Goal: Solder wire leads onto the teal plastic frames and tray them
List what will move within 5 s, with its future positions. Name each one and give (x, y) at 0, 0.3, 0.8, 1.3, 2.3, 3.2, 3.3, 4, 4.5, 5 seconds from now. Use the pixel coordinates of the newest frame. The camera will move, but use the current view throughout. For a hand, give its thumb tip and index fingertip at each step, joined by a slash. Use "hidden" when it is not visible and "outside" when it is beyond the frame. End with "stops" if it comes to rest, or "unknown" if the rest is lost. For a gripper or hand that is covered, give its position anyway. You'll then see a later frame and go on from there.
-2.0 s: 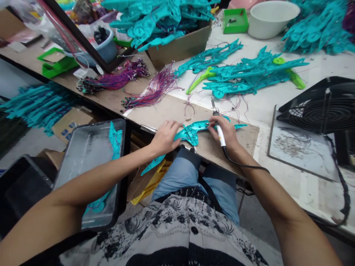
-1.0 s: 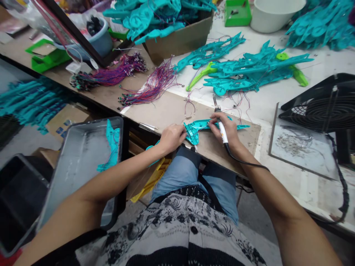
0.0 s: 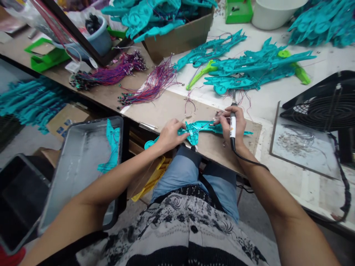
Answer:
white-handled soldering iron: (233, 125) (263, 118) outside (269, 147) (285, 168) outside outside (333, 177) (315, 171) (291, 163)
teal plastic frame: (193, 132) (193, 132) (175, 136) (156, 99) (188, 121) outside outside (328, 30) (312, 13) (177, 45)
thin red and purple wire lead: (206, 126) (226, 113) (276, 106) (235, 138) (233, 146) stops
left hand: (187, 135)/(185, 129) (185, 141)/(186, 125) (166, 142)/(169, 127) (149, 113)/(144, 95) (175, 125)/(182, 104) (341, 98)/(342, 89) (335, 94)/(337, 86) (296, 59)/(291, 60) (251, 74)/(254, 65) (167, 107)/(168, 99)
right hand: (220, 116)/(225, 111) (244, 99)/(255, 95) (350, 65)/outside (253, 132)/(258, 128) (251, 156)/(267, 142) outside outside (323, 157)/(340, 156) unknown

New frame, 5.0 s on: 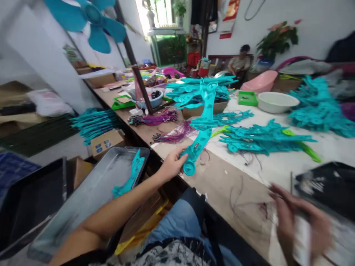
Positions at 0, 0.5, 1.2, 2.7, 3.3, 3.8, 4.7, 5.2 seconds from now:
white-handled soldering iron: (302, 240) (269, 193) (265, 188) (245, 210) (252, 200) (272, 204) hidden hidden
teal plastic frame: (205, 122) (268, 142) (257, 147) (217, 148) (216, 152) (232, 147) (163, 99) (168, 93)
left hand: (192, 154)/(192, 148) (239, 179)/(238, 176) (248, 168)/(249, 168) (220, 167)/(222, 169) (213, 175)/(213, 172) (208, 171)/(207, 170) (159, 119)/(160, 120) (160, 104)/(160, 105)
right hand: (269, 193)/(279, 195) (244, 174)/(264, 173) (248, 172)/(256, 169) (229, 194)/(238, 185) (238, 189)/(244, 180) (250, 188)/(260, 183) unknown

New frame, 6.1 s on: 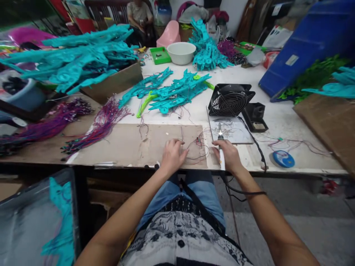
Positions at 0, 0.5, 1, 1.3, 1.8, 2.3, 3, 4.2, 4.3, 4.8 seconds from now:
white-handled soldering iron: (222, 157) (206, 146) (200, 144) (192, 139) (187, 144) (190, 146) (187, 145) (167, 153) (174, 150) (171, 147)
thin red and purple wire lead: (197, 148) (192, 150) (168, 151) (176, 145) (166, 146) (158, 149) (157, 152) (148, 151) (149, 151) (142, 149)
left hand: (185, 149)/(184, 143) (178, 144)/(179, 145) (137, 144)/(134, 148) (177, 152)/(171, 131) (164, 142)/(171, 147) (118, 159)/(113, 140) (142, 158)/(145, 142) (140, 134)/(145, 136) (142, 133)/(145, 134) (132, 134)/(135, 136)
right hand: (216, 148)/(213, 145) (198, 138)/(197, 137) (188, 139)/(190, 136) (175, 132)/(181, 127) (167, 141)/(172, 133) (167, 142)/(172, 132) (167, 141)/(170, 131) (148, 145)/(155, 137) (153, 139)/(161, 131) (149, 144)/(159, 135)

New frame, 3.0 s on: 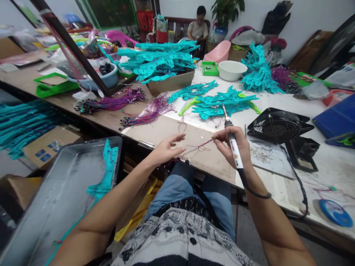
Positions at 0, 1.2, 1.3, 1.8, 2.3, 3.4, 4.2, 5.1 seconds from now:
white-handled soldering iron: (235, 151) (215, 151) (223, 151) (218, 148) (217, 135) (233, 118) (238, 132) (244, 176)
teal plastic frame: hidden hidden hidden hidden hidden (235, 99) (234, 109) (222, 144)
thin red and purple wire lead: (199, 148) (195, 144) (196, 145) (190, 140) (181, 130) (160, 123) stops
left hand: (187, 148)/(189, 136) (200, 128)/(198, 131) (198, 128)/(196, 129) (193, 126)/(190, 128) (183, 108)/(176, 113) (154, 119)/(151, 116) (212, 129)/(213, 114) (208, 159)/(206, 150)
right hand: (215, 141)/(222, 134) (200, 138)/(209, 134) (206, 135)/(216, 131) (200, 138)/(208, 134) (196, 125)/(206, 120) (231, 112)/(229, 108) (236, 123)/(232, 120) (235, 162)/(235, 153)

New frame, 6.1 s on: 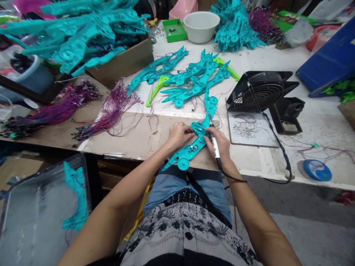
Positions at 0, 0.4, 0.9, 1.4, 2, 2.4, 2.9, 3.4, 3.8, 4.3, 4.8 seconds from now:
white-handled soldering iron: (215, 147) (214, 149) (214, 149) (213, 150) (216, 151) (212, 152) (197, 130) (194, 126) (202, 157) (194, 141) (201, 144)
teal plastic frame: (200, 132) (200, 130) (200, 130) (200, 129) (201, 132) (199, 134) (182, 128) (175, 125) (187, 137) (187, 133) (189, 133)
left hand: (192, 134)/(193, 132) (185, 135)/(188, 134) (192, 147)/(193, 147) (194, 132)/(190, 138) (197, 151)/(192, 148) (194, 144)/(194, 145) (180, 123)/(180, 132) (166, 127)/(168, 127) (154, 117)/(153, 115) (173, 59)/(174, 63) (166, 52)/(164, 48)
right hand: (205, 136)/(205, 129) (204, 137)/(203, 131) (204, 137)/(203, 132) (204, 137)/(202, 132) (209, 138)/(207, 131) (207, 142)/(201, 137) (188, 123)/(177, 119) (181, 121)/(172, 118) (193, 145)/(188, 144) (191, 144)/(189, 142) unknown

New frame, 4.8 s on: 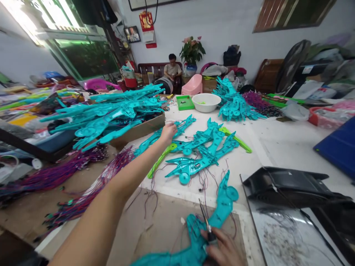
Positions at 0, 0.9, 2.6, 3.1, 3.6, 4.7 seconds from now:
teal plastic frame: (201, 240) (209, 246) hidden outside outside outside
thin red and purple wire lead: (206, 186) hidden (253, 118) outside (161, 223) (175, 257)
left hand: (178, 126)/(177, 123) outside/(190, 250) (204, 183)/(207, 189) outside outside outside

